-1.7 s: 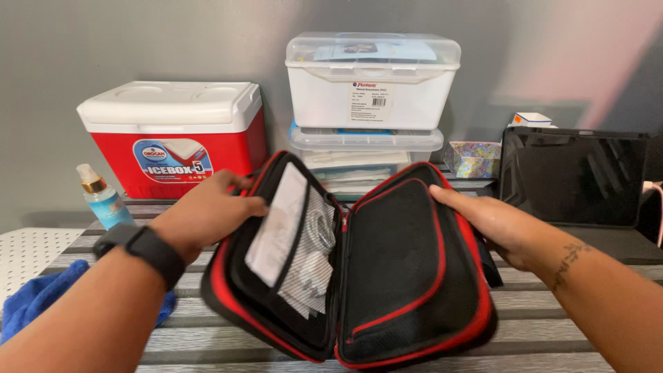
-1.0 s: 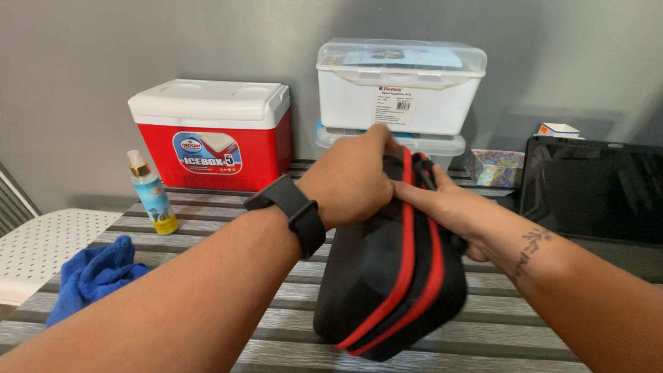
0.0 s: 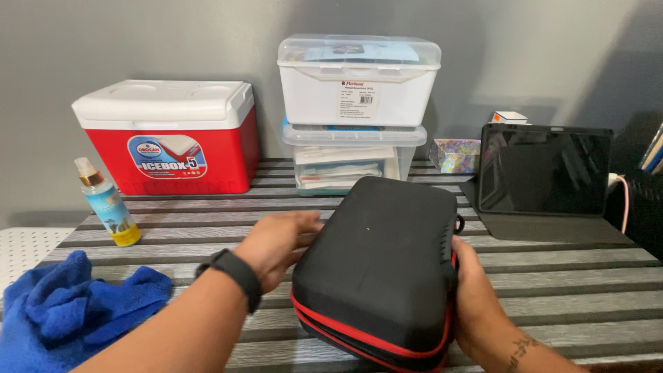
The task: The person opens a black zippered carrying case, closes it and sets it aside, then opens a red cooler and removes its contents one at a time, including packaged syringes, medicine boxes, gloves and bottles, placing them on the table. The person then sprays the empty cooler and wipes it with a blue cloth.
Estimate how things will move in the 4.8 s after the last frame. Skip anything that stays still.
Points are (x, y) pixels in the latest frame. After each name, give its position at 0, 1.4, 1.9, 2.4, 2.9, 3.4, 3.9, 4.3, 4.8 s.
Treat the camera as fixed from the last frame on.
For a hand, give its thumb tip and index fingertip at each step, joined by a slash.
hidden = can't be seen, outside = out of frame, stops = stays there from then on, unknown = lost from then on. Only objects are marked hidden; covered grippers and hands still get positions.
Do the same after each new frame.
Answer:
black carrying case with red zipper: (378, 269) (300, 251) (294, 237) (315, 243) (311, 231) (297, 242) (299, 234) (288, 229) (274, 239)
left hand: (322, 221)/(329, 224) (238, 228)/(236, 235) (226, 283)/(222, 289) (217, 251)/(224, 245) (236, 293)/(238, 283) (203, 259)/(202, 257) (250, 310)/(255, 293) (222, 327)/(232, 312) (158, 277)/(170, 270)
right hand: (455, 238)/(418, 242) (280, 347)/(263, 243) (252, 307)/(262, 209) (318, 318)/(282, 224) (305, 282)/(265, 215) (379, 286)/(329, 209) (334, 297)/(332, 202) (297, 285)/(316, 209) (292, 308)/(248, 230)

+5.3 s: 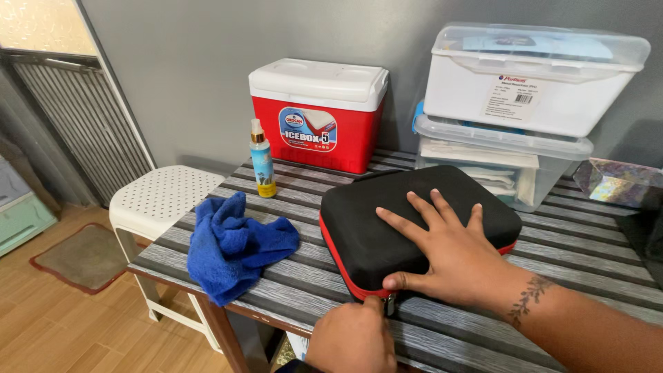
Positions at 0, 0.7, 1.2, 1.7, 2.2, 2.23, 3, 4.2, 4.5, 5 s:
black carrying case with red zipper: (416, 230) (442, 245) (441, 248) (429, 242) (434, 244) stops
blue cloth: (236, 245) (334, 181) (518, 230) (502, 207) (271, 261) (271, 266) (287, 265) (287, 265) (275, 249) (398, 190)
blue and yellow spray bottle: (262, 161) (262, 161) (262, 161) (262, 161) (262, 161) (262, 161) (334, 208) (285, 176) stops
left hand: (381, 329)/(371, 315) (329, 168)/(317, 146) (498, 281)/(511, 249) (478, 231)/(459, 217) (280, 231)/(253, 230) (281, 228)/(250, 226) (368, 214)/(398, 170) (293, 175)/(264, 153) (314, 264)/(280, 245) (403, 201)/(393, 172)
right hand: (386, 291)/(379, 214) (518, 237)/(536, 243) (517, 258)/(509, 229) (508, 242)/(494, 219) (501, 229)/(490, 213) (501, 229)/(493, 215) (530, 245)/(522, 234) (525, 237)/(530, 223) (504, 229)/(531, 219) (496, 233)/(520, 217)

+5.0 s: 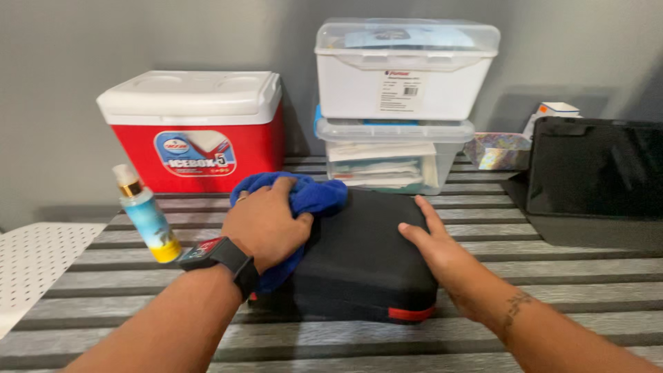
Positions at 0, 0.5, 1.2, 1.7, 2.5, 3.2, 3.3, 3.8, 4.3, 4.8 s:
black carrying case with red zipper: (342, 254) (342, 254) (342, 254) (337, 250) (340, 237) (337, 244) (335, 248) (342, 248) (359, 246) (358, 247)
blue cloth: (290, 212) (332, 218) (282, 238) (388, 266) (205, 220) (326, 209) (275, 200) (312, 206) (255, 223) (425, 267)
left hand: (310, 213)/(296, 184) (329, 233)/(337, 201) (289, 247)/(290, 215) (376, 313)/(395, 245) (218, 188)/(234, 189) (346, 216)/(343, 179) (293, 188)/(284, 163) (308, 209)/(307, 181) (256, 184)/(266, 201) (412, 304)/(408, 272)
right hand: (403, 225)/(422, 202) (425, 226)/(415, 209) (427, 224)/(413, 211) (427, 225)/(415, 211) (399, 272)/(453, 184) (392, 286)/(429, 186) (391, 293)/(420, 192) (394, 277)/(411, 189) (431, 313)/(429, 246) (414, 271)/(400, 238)

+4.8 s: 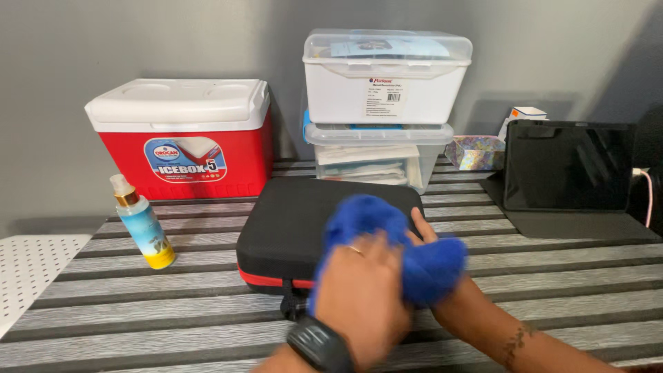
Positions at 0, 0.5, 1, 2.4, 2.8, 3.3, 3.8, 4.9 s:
black carrying case with red zipper: (329, 238) (328, 236) (328, 236) (323, 227) (349, 93) (373, 19) (380, 0) outside
blue cloth: (388, 249) (284, 219) (296, 198) (204, 280) (204, 280) hidden hidden (184, 276)
left hand: (380, 290)/(376, 259) (280, 222)/(277, 212) (301, 196)/(294, 184) (255, 220)/(251, 240) (259, 111)/(277, 122) (289, 15)/(300, 45) (322, 30)/(315, 17) (191, 316)/(214, 282)
right hand: (383, 260)/(370, 229) (405, 254)/(393, 224) (401, 255)/(404, 217) (394, 223)/(390, 234) (447, 109)/(427, 114) (443, 52)/(443, 52) (447, 12)/(453, 28) (332, 106)/(325, 111)

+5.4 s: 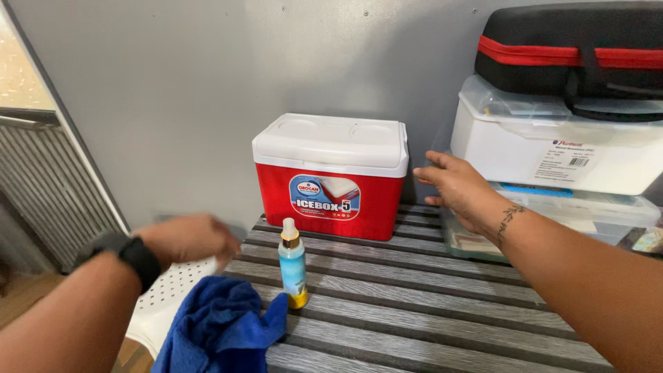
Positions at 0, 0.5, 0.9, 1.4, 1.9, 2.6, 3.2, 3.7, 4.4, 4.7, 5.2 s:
red cooler with white lid: (330, 176) (322, 183) (332, 182) (336, 202) (370, 236) (475, 278) (469, 280) (470, 281) (486, 286) (484, 281) (493, 273)
left hand: (228, 260)/(227, 260) (261, 187)/(263, 161) (268, 134)/(270, 147) (276, 146)/(269, 156) (296, 151)/(296, 163) (380, 199)/(350, 201) (385, 215)/(343, 226) (441, 271)/(419, 199) (458, 276)/(451, 214) (480, 278)/(511, 225) (486, 281)/(539, 216)
right hand: (420, 170)/(428, 156) (421, 183)/(435, 165) (403, 186)/(416, 165) (406, 206)/(400, 205) (464, 226)/(454, 245) (629, 241)/(627, 247) (593, 235)/(602, 203) (510, 291)/(540, 237) (524, 293)/(577, 248) (515, 303)/(581, 242) (472, 349)/(462, 311)

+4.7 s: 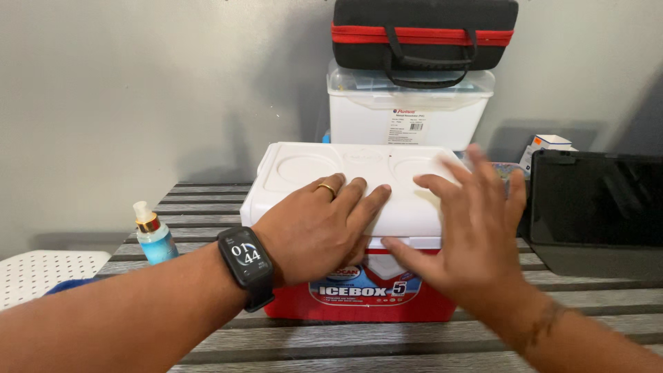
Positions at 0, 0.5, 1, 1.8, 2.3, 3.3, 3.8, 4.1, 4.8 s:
red cooler with white lid: (357, 233) (371, 227) (367, 220) (352, 230) (357, 242) stops
white-backed syringe packet: hidden hidden (403, 211) (403, 211) (403, 211) (365, 130) (214, 117) (209, 275) hidden
clear packaged syringe with blue needle: hidden hidden hidden hidden hidden hidden hidden (391, 226) (366, 146)
left hand: (362, 234)/(378, 185) (370, 236)/(398, 174) (345, 76)/(358, 47) (278, 105)/(279, 134) (281, 122)/(267, 113) (336, 124)/(353, 149) (226, 118)/(234, 109) (207, 262)/(197, 240) (335, 112)/(325, 112)
right hand: (389, 248)/(425, 189) (372, 298)/(357, 267) (372, 292)/(366, 267) (471, 218)/(463, 203) (434, 200)/(445, 176) (395, 143)/(394, 132) (371, 179)/(375, 180) (371, 227)/(379, 221) (400, 155)/(404, 163)

